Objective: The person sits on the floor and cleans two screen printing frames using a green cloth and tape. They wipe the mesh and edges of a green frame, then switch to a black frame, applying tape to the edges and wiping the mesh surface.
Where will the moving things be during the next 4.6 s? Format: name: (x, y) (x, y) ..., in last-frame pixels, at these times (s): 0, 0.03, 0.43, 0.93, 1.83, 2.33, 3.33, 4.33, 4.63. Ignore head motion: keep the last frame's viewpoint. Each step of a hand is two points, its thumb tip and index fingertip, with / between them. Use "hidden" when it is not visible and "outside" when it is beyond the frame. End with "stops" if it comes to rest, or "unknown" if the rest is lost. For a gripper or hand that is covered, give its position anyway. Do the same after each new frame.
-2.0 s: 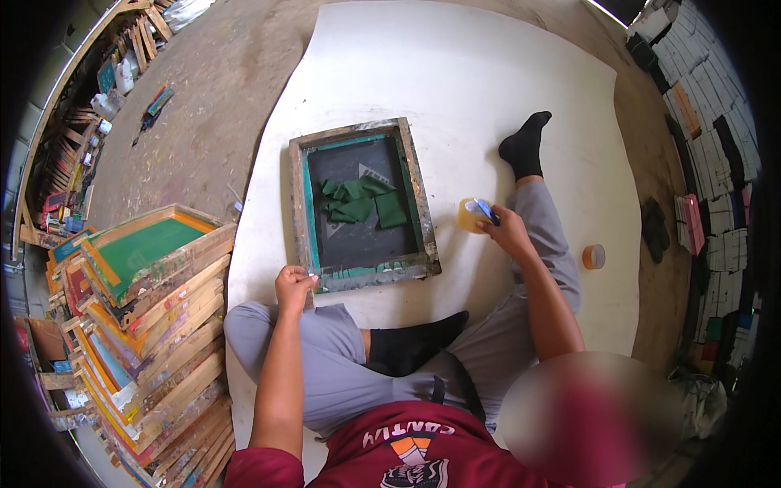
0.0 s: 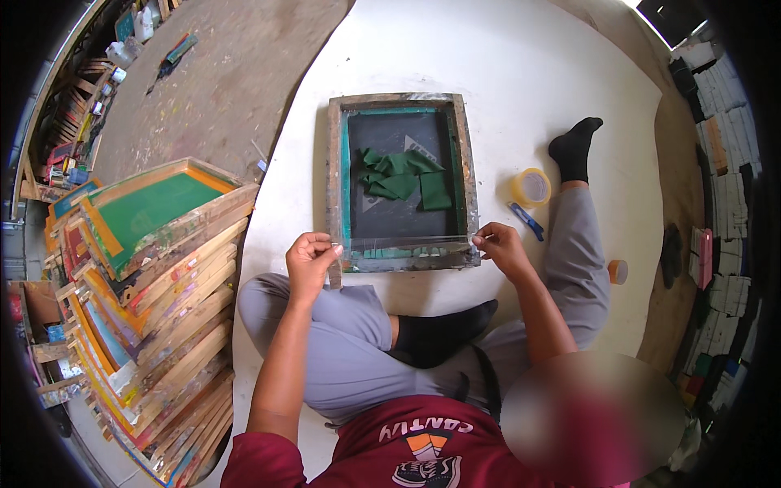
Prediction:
left hand: (337, 246)/(327, 237) (339, 247)/(328, 238) (341, 249)/(329, 239) (340, 251)/(329, 246) (334, 240)/(326, 236) (334, 240)/(328, 238) (339, 252)/(341, 250) (340, 266)/(337, 260) (339, 264)/(336, 260)
right hand: (473, 239)/(474, 237) (473, 239)/(474, 238) (468, 238)/(476, 231) (464, 244)/(471, 242) (469, 241)/(476, 231) (468, 240)/(472, 237) (467, 248)/(466, 244) (466, 254)/(461, 256) (467, 256)/(462, 258)

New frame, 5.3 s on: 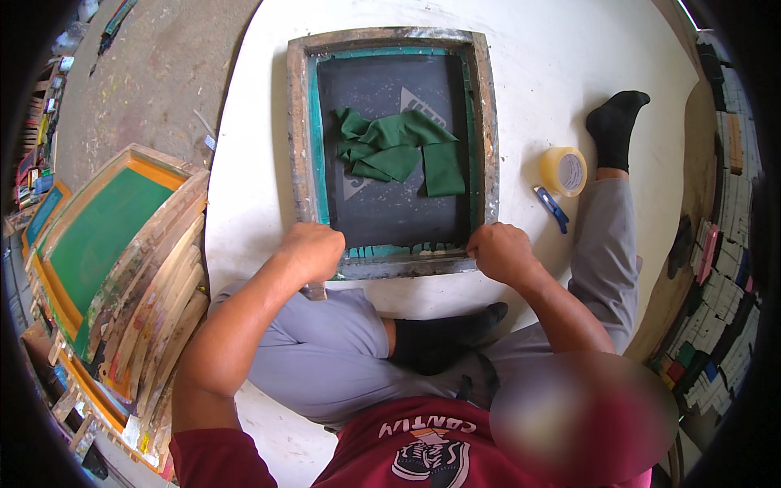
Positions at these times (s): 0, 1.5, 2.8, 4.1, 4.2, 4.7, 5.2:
strip of clear tape: (405, 254) (405, 232) (407, 234) (407, 238) (407, 237) (405, 234) (391, 233)
left hand: (321, 263)/(319, 263) (339, 241)/(337, 225) (337, 232)/(338, 213) (330, 241)/(329, 223) (337, 247)/(329, 220) (336, 246)/(326, 218) (332, 228)/(322, 222)
right hand: (481, 251)/(473, 252) (466, 230)/(469, 216) (469, 226)/(472, 200) (479, 222)/(477, 215) (475, 231)/(476, 215) (479, 231)/(482, 210) (437, 184)/(443, 170)

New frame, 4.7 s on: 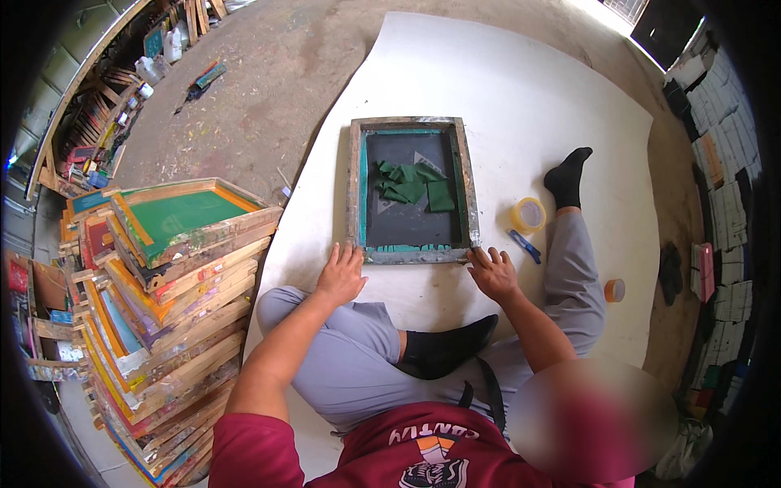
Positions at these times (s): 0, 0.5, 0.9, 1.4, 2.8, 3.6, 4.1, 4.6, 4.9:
green cloth: (411, 185) (411, 185) (408, 181) (401, 182) (392, 218) (396, 219) stops
left hand: (365, 279)/(360, 256) (364, 263)/(357, 258) (361, 264)/(341, 248) (361, 266)/(342, 250) (360, 265)/(342, 248) (359, 272)/(345, 248) stops
right hand: (472, 271)/(472, 253) (439, 233)/(442, 224) (398, 206)/(402, 195) (402, 182)/(407, 180) (383, 257)/(389, 254) (367, 268)/(369, 258) stops

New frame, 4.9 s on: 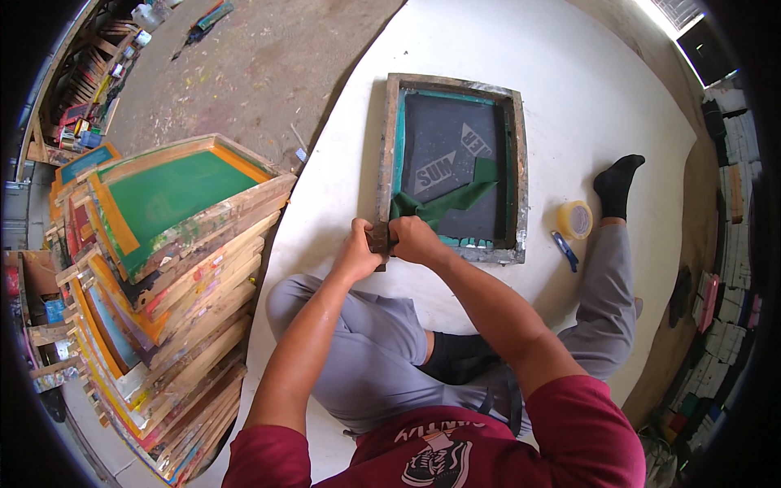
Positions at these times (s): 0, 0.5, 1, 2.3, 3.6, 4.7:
green cloth: (438, 204) (437, 200) (451, 199) (486, 218) (483, 214) (443, 217)
right hand: (395, 249)/(397, 240) (408, 246)/(414, 236) (431, 251)/(436, 239) (503, 243)/(504, 234) (468, 247)/(472, 244) (402, 243)/(407, 246)

